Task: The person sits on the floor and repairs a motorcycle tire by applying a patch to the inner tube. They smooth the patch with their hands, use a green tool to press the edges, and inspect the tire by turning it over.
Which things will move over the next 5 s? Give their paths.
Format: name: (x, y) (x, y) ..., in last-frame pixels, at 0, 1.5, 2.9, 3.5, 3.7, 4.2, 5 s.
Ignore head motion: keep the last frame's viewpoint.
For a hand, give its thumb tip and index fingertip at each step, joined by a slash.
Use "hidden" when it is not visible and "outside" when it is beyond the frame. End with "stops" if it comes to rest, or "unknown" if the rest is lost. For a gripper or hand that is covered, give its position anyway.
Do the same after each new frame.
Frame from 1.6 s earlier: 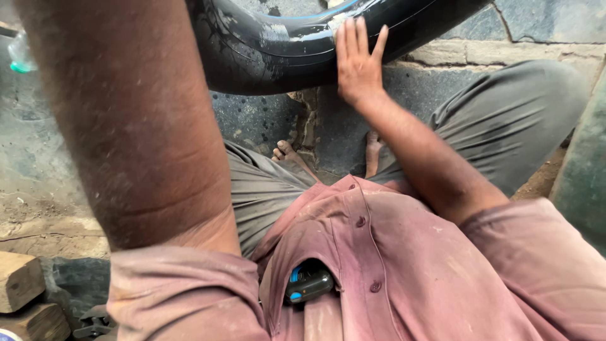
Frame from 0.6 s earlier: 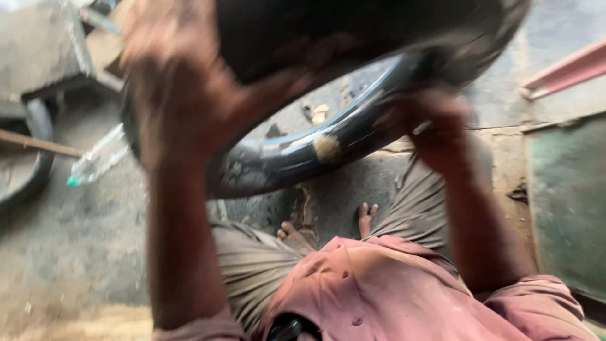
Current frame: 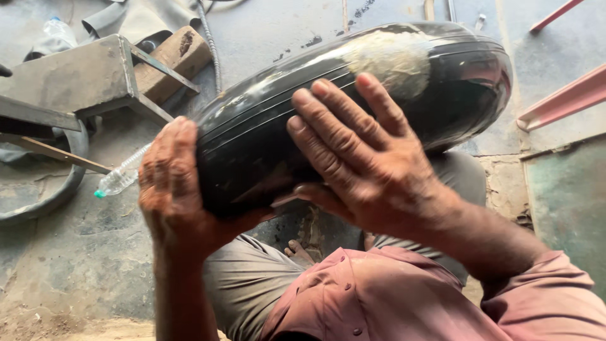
black inflated inner tube: (341, 104) (351, 142) (325, 141) (364, 132) (308, 118) (373, 131) (381, 129)
left hand: (277, 204)/(187, 127) (356, 182)/(342, 80) (332, 200)/(311, 112) (370, 182)/(343, 62) (343, 182)/(344, 148) (366, 186)/(352, 118) (371, 191)/(364, 109)
right hand: (313, 183)/(313, 119) (369, 184)/(383, 77) (373, 187)/(400, 70) (369, 169)/(392, 62) (371, 179)/(397, 61) (367, 181)/(391, 73) (361, 174)/(389, 70)

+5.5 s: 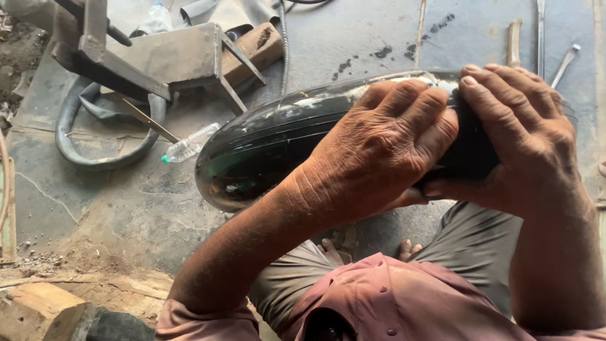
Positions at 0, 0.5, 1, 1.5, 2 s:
black inflated inner tube: (379, 137) (387, 137) (387, 134) (370, 138) (356, 139)
left hand: (433, 193)/(448, 120) (413, 199)/(433, 102) (370, 202)/(358, 127) (336, 227)/(332, 163) (321, 213)/(267, 110)
right hand: (421, 184)/(469, 81) (414, 178)/(456, 85) (406, 189)/(454, 96) (411, 194)/(456, 95) (374, 203)/(347, 146)

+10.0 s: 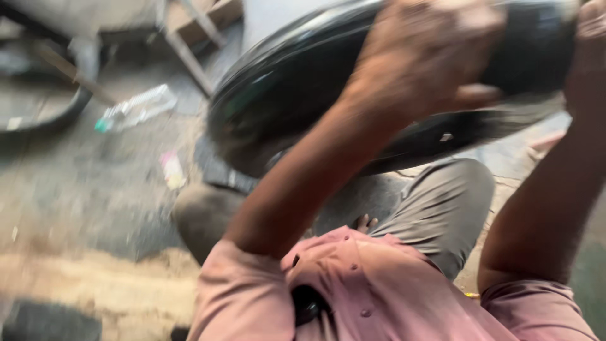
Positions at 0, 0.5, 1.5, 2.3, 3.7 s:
black inflated inner tube: (379, 90) (358, 125) (304, 141) (318, 179) (323, 171)
left hand: (486, 96)/(467, 19) (334, 123)/(294, 85) (261, 132)/(240, 104) (268, 145)/(234, 157) (271, 128)/(259, 134)
right hand: (531, 80)/(550, 58) (493, 149)/(533, 116) (320, 181)/(324, 130) (318, 192)/(320, 160) (317, 179)/(318, 147)

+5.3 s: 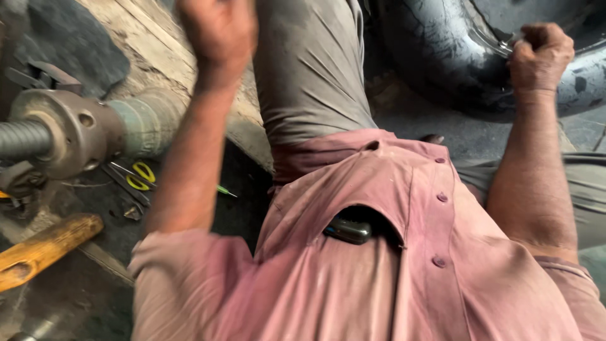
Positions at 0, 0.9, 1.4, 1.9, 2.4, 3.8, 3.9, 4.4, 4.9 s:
black inflated inner tube: (492, 76) (499, 55) (490, 63) (455, 87) (419, 87) (470, 24) (476, 66) (443, 114) (443, 114)
small green-handled tool: (223, 190) (223, 190) (223, 190) (223, 190) (223, 190) (226, 150) (234, 165) (197, 18) (491, 83)
right hand: (520, 45)/(522, 27) (419, 75)/(466, 17) (414, 77)/(459, 20) (409, 117)/(431, 95) (479, 144)/(506, 124) (451, 104)/(491, 51) (450, 111)/(489, 58) (478, 111)/(486, 94) (517, 88)/(517, 78)

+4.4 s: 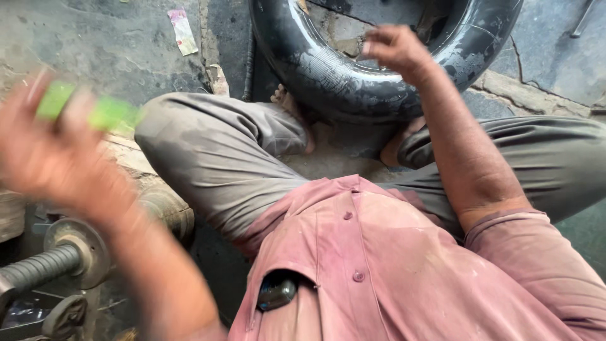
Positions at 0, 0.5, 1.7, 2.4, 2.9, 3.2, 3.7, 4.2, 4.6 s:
small green-handled tool: (93, 109) (375, 26) (372, 30) (374, 29) (374, 31) (378, 33) (377, 40) (370, 39) (371, 41)
left hand: (117, 131)/(97, 123) (373, 5)/outside (375, 39)/(371, 44) (374, 42)/(373, 41) (375, 40)/(372, 43) (373, 42)/(370, 43) (372, 47)/(370, 48) stops
right hand: (363, 51)/(364, 35) (383, 17)/(380, 10) (377, 17)/outside (376, 14)/outside (374, 17)/outside (373, 18)/(381, 2) (373, 27)/(381, 12) (373, 28)/(375, 13) (373, 28)/(375, 15)

